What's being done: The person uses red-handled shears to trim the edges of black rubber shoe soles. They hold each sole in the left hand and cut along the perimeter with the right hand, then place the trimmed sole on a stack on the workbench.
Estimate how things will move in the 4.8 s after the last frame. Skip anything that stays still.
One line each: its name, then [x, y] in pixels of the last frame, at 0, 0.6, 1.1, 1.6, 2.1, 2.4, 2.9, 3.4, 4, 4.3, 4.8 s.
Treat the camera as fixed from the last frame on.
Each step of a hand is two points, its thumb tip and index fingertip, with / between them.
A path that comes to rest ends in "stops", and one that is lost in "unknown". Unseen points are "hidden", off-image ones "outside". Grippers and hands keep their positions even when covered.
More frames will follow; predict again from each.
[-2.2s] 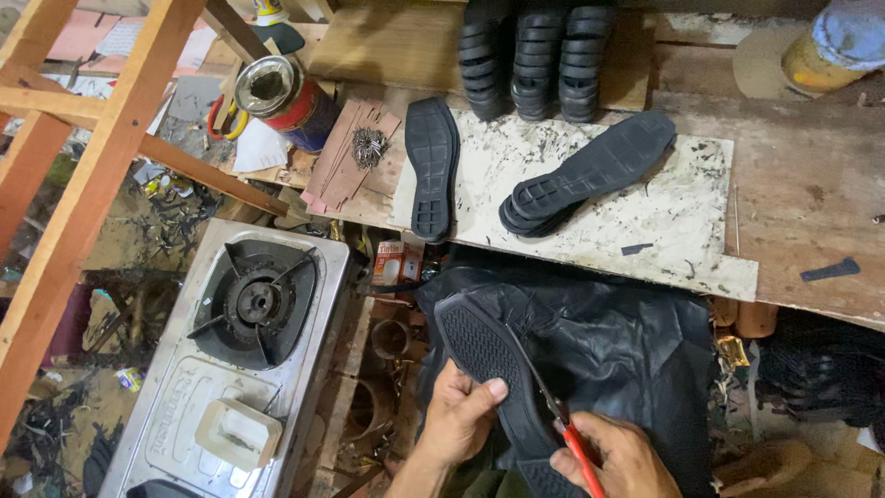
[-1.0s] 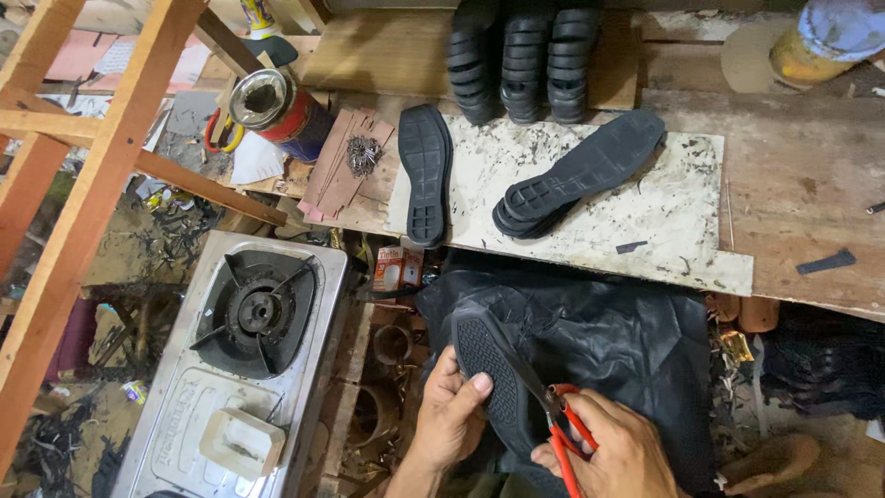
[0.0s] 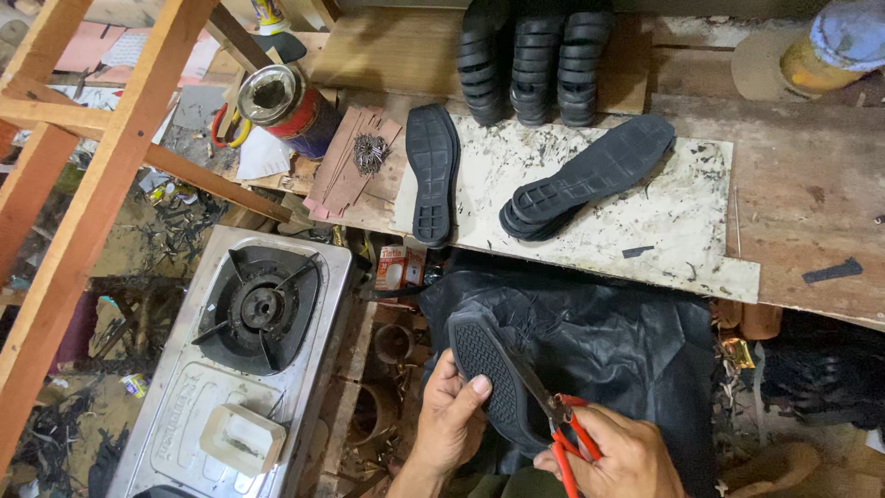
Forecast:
red-handled shears: [553, 412] [553, 409] [557, 412] [564, 407] [572, 407] [577, 415] [592, 433] [592, 439] [605, 345] [583, 384] [560, 423]
black rubber shoe sole: [496, 386] [494, 384] [495, 387] [492, 388] [481, 388] [479, 392] [480, 408] [482, 414] [527, 401] [516, 405] [426, 353]
left hand: [482, 379]/[481, 350] [480, 382]/[481, 352] [478, 382]/[479, 353] [477, 385]/[482, 354] [465, 386]/[474, 365] [464, 393]/[475, 374] [460, 410]/[475, 389] [462, 415]/[478, 396] [523, 457]/[533, 423] [491, 409]/[509, 381] [435, 367]/[429, 339]
right hand: [545, 461]/[558, 397] [542, 451]/[564, 403] [545, 460]/[562, 396] [556, 455]/[570, 404] [566, 462]/[577, 394] [575, 474]/[585, 412] [603, 488]/[598, 424] [601, 491]/[598, 436] [573, 390]/[583, 376] [558, 432]/[568, 404] [557, 479]/[568, 409]

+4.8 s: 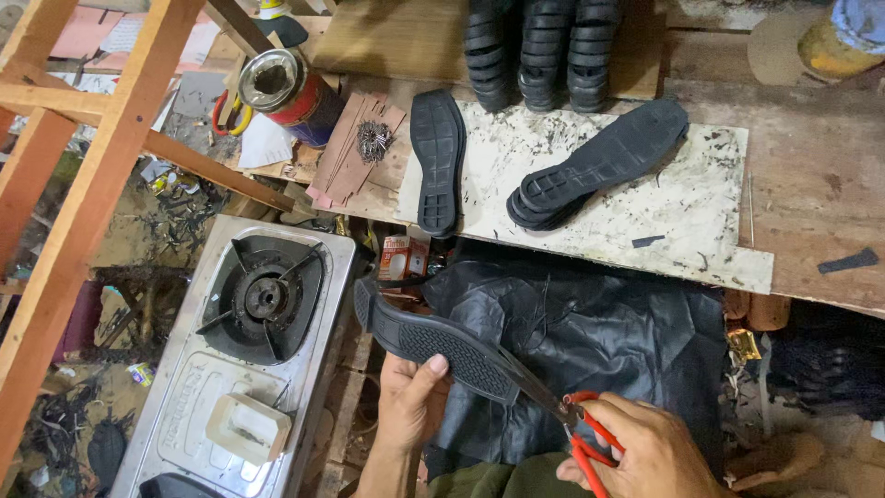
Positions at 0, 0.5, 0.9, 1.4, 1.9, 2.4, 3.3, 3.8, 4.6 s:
red-handled shears: [566, 414] [566, 417] [568, 425] [564, 424] [569, 428] [574, 434] [564, 431] [564, 438] [551, 428]
black rubber shoe sole: [431, 343] [423, 347] [423, 348] [435, 357] [454, 371] [461, 378] [474, 376] [484, 391] [496, 400]
left hand: [440, 357]/[434, 329] [439, 363]/[431, 335] [440, 367]/[433, 339] [454, 381]/[450, 352] [467, 398]/[473, 371] [471, 408]/[480, 375] [464, 371]/[457, 335] [472, 383]/[468, 346] [492, 398]/[490, 357]
right hand: [562, 469]/[573, 400] [563, 476]/[573, 405] [567, 480]/[576, 414] [560, 478]/[569, 408] [566, 485]/[573, 419] [576, 494]/[577, 425] [557, 473]/[572, 442] [559, 485]/[560, 426] [546, 464]/[548, 426]

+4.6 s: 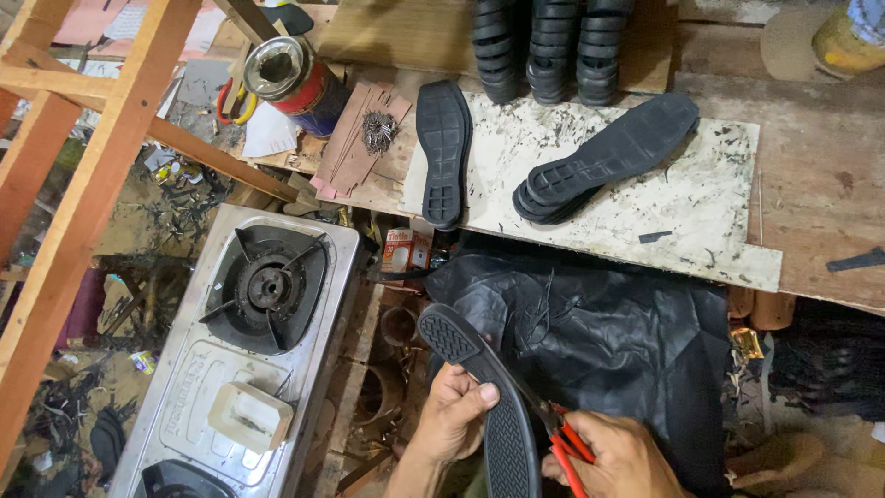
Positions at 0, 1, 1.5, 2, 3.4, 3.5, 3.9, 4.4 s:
red-handled shears: [552, 422] [561, 418] [567, 402] [567, 416] [598, 427] [592, 423] [572, 413] [570, 423]
black rubber shoe sole: [498, 393] [508, 383] [486, 364] [487, 394] [484, 404] [483, 394] [484, 370] [477, 364]
left hand: [493, 391]/[492, 350] [492, 371]/[498, 336] [463, 357]/[474, 329] [482, 401]/[490, 369] [485, 425]/[493, 359] [482, 410]/[485, 361] [463, 367]/[454, 333] [458, 358]/[447, 329]
right hand: [546, 458]/[549, 420] [552, 456]/[573, 445] [552, 454]/[567, 402] [572, 472]/[574, 401] [606, 483]/[617, 434] [598, 478]/[610, 424] [566, 468]/[578, 397] [565, 475]/[569, 407]

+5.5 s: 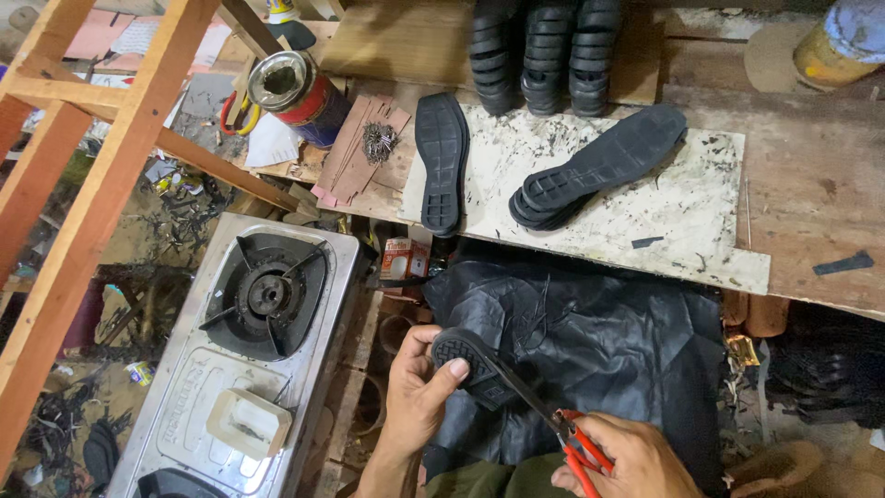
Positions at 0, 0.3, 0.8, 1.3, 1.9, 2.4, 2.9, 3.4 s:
red-handled shears: [561, 429] [561, 428] [567, 428] [559, 430] [564, 417] [579, 438] [634, 399] [570, 436]
black rubber shoe sole: [478, 371] [479, 372] [483, 376] [494, 381] [495, 388] [491, 415] [402, 217] [424, 351]
left hand: [461, 362]/[451, 342] [460, 363]/[450, 343] [458, 363]/[451, 327] [476, 374]/[465, 337] [477, 383]/[475, 350] [480, 416]/[485, 386] [373, 343]/[346, 307] [465, 397]/[442, 342]
right hand: [554, 477]/[561, 418] [556, 475]/[566, 426] [560, 474]/[570, 428] [548, 477]/[558, 413] [552, 470]/[567, 401] [586, 490]/[592, 434] [619, 447]/[630, 399] [563, 494]/[573, 419]

